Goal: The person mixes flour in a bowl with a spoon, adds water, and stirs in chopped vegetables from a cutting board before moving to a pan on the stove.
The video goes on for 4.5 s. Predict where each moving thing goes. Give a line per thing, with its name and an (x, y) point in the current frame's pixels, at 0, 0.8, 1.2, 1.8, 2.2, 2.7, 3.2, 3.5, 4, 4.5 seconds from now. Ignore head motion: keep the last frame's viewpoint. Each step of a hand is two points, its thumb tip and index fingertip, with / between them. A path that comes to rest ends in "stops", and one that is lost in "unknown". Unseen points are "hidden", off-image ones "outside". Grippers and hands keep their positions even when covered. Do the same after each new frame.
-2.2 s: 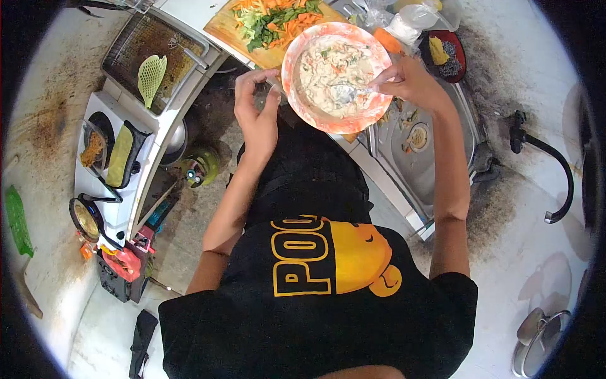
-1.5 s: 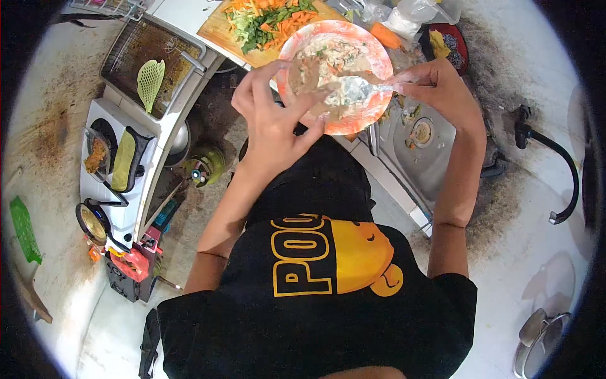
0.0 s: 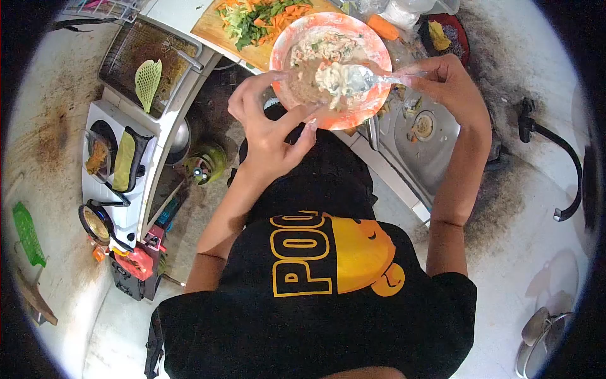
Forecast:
metal spoon: (381, 79) (402, 87) (460, 122) (457, 150) (389, 92) (378, 90) (368, 92) (365, 89) (368, 87) (369, 85)
left hand: (311, 123)/(314, 106) (308, 107)/(308, 84) (304, 79)/(303, 64) (362, 87)/(357, 69) (342, 79)/(345, 65) (320, 72)/(326, 50) (331, 76)/(337, 52) (338, 69)/(339, 47) (334, 65)/(332, 52) (326, 62)/(324, 48)
right hand: (404, 81)/(396, 74) (423, 97)/(416, 88) (466, 141)/(463, 133) (458, 165)/(455, 158) (411, 118)/(399, 106) (399, 110)/(386, 101) (392, 110)/(379, 99) (388, 107)/(377, 97) (391, 105)/(381, 95) (392, 105)/(383, 94)

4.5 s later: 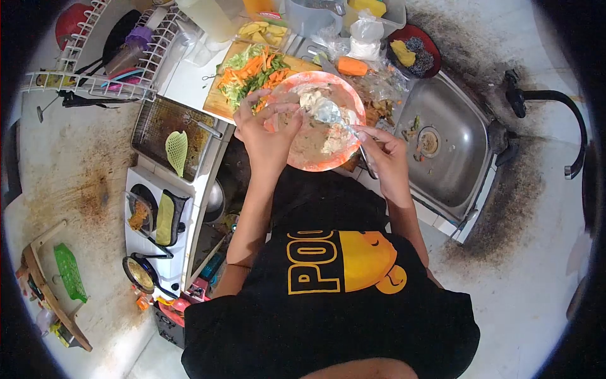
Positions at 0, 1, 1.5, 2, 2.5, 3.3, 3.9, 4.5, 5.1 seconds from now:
metal spoon: (345, 124) (380, 101) (329, 150) (340, 150) stops
left hand: (298, 118)/(293, 108) (239, 122)/(241, 123) (260, 131)/(244, 126) (244, 138)/(235, 133) (214, 158)/(219, 142) (220, 171)/(221, 156) (218, 187)/(220, 172) (214, 187)/(226, 161) (223, 169)/(236, 146)
right hand: (361, 136)/(355, 129) (393, 115)/(387, 106) (342, 159)/(336, 149) (358, 109)/(352, 98) (361, 109)/(341, 88) (363, 111)/(320, 103) (361, 97)/(329, 92) (379, 104)/(356, 85) (365, 120)/(356, 87)

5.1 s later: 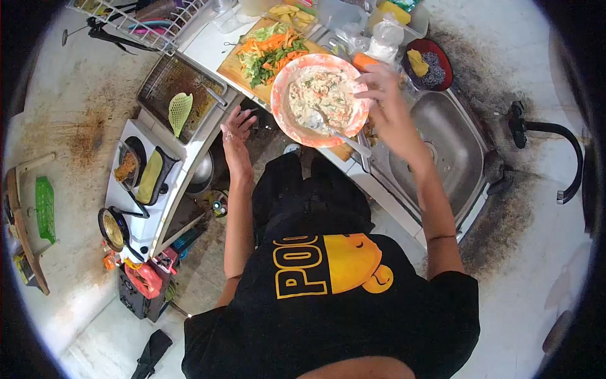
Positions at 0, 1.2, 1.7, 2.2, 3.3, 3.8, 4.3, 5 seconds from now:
left hand: (223, 123)/(240, 108) (317, 107)/(316, 82) (308, 117)/(306, 88) (288, 126)/(286, 105) (319, 137)/(316, 116) (285, 149)/(264, 131) (198, 168)/(183, 160) (159, 232)/(160, 229)
right hand: (369, 103)/(368, 71) (432, 151)/(425, 140) (420, 126)/(422, 115) (433, 90)/(437, 81) (418, 110)/(421, 96) (403, 113)/(401, 94) (241, 154)/(232, 127) (157, 172)/(154, 173)

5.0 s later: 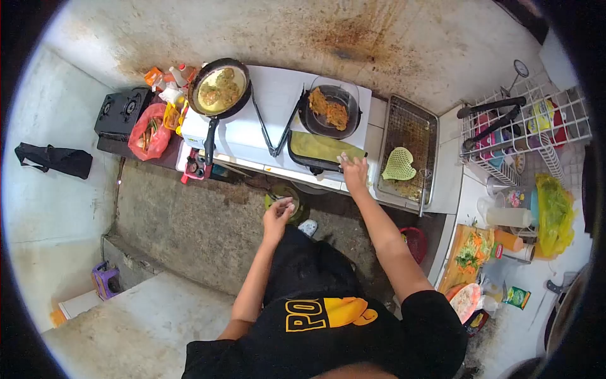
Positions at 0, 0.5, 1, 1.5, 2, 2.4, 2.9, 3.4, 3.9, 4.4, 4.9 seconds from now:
metal spoon: (442, 327) (442, 327) (442, 327) (442, 327) (442, 327) (442, 327) (442, 327) (459, 319) (470, 318) (467, 312) (454, 315)
green cloth with black trim: (325, 152) (330, 184) (342, 197) (358, 230) (368, 210) (367, 173) (369, 181) stops
left hand: (292, 206)/(290, 200) (335, 199)/(343, 202) (347, 219)/(352, 218) (356, 233)/(354, 234) (350, 230)/(358, 228) (327, 222)/(333, 213) (389, 240)/(391, 240) (457, 291)/(456, 287) (464, 290)/(463, 287) stops
right hand: (343, 164)/(340, 158) (341, 206)/(344, 198) (352, 228)/(358, 225) (366, 240)/(374, 227) (385, 215)/(391, 211) (379, 180)/(379, 172) (439, 349)/(441, 350) (465, 330)/(466, 328) (474, 327)/(477, 324) (464, 325)/(471, 319) (451, 331)/(457, 325)

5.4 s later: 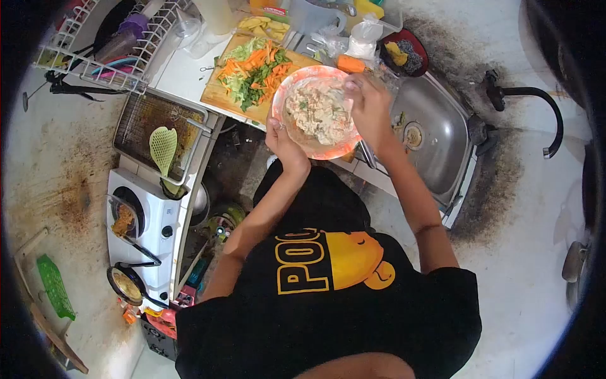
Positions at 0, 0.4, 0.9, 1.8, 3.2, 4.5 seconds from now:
metal spoon: (342, 98) (357, 110) (347, 116) (344, 89) (343, 85) (332, 95)
left hand: (273, 116)/(279, 101) (272, 116)/(280, 105) (274, 114)/(284, 104) (276, 112)/(283, 103) (277, 108)/(287, 101) (262, 93)/(232, 66)
right hand: (358, 87)/(348, 81) (377, 95)/(373, 92) (357, 108)/(361, 110) (353, 98)/(355, 92) (355, 71)/(355, 70) (269, 84)/(233, 58)

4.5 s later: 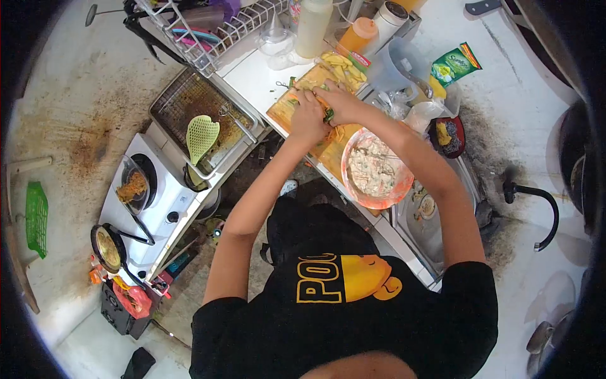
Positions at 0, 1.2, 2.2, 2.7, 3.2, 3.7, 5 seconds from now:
metal spoon: (386, 157) hidden (391, 162) (387, 184) (376, 181) stops
handful of chopped vegetables: (322, 109) (390, 176) (378, 174) (380, 167) stops
left hand: (327, 131)/(311, 95) (379, 168)/(394, 147) (353, 150)/(352, 139) (355, 147)/(356, 133) (352, 145)/(356, 136) (351, 146)/(354, 137) (352, 153)/(354, 136)
right hand: (335, 126)/(313, 88) (407, 168)/(404, 155) (393, 158)/(395, 152) (402, 198)/(399, 191) (398, 196)/(392, 188) (394, 190)/(390, 182) (392, 199)/(386, 190)

